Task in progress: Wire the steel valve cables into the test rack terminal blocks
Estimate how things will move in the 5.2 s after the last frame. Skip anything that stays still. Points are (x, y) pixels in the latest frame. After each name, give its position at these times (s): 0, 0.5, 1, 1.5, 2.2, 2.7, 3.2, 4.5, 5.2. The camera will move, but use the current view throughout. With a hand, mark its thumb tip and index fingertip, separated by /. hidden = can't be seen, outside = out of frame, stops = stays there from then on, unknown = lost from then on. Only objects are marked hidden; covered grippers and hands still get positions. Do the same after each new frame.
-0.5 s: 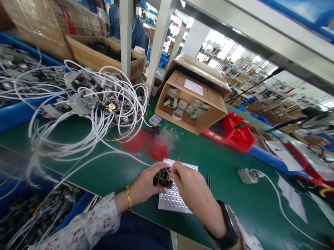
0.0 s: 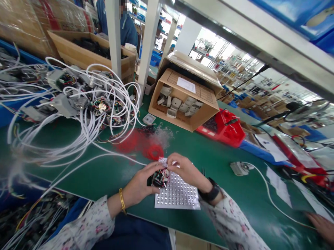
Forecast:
open valve actuator with circuit board and white cable: (160, 178) (161, 177) (161, 177) (161, 177) (165, 174) (166, 178) (168, 176) (166, 178) (165, 175)
left hand: (160, 190)/(165, 169) (161, 189)/(158, 163) (161, 190)/(156, 164) (159, 189)/(161, 169) (163, 166)/(165, 163) (168, 164)/(167, 166) (165, 165)/(166, 165) (167, 165)/(165, 166) (162, 166)/(164, 163)
right hand: (168, 167)/(169, 170) (162, 165)/(162, 166) (158, 165)/(163, 165) (169, 168)/(166, 172) (174, 171)/(169, 163) (174, 175)/(170, 164) (174, 177)/(170, 164) (170, 168)/(168, 169) (171, 170)/(167, 165)

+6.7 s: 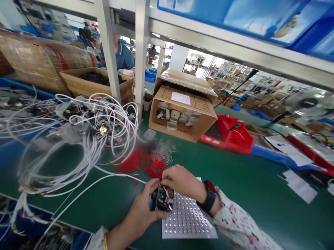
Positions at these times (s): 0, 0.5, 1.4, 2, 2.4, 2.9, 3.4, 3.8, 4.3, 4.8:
left hand: (167, 219)/(158, 180) (166, 219)/(158, 181) (161, 193)/(164, 184) (165, 194)/(168, 178) (165, 201)/(166, 177) (162, 208)/(163, 177) (164, 203)/(162, 179) (163, 204)/(160, 178) (164, 207)/(163, 179) (160, 205)/(161, 177)
right hand: (163, 182)/(163, 186) (158, 184)/(162, 184) (173, 187)/(167, 194) (175, 197)/(174, 182) (174, 201)/(174, 182) (168, 207)/(174, 182) (165, 205)/(174, 182) (167, 207)/(174, 181) (172, 188)/(169, 182) (155, 139)/(154, 140)

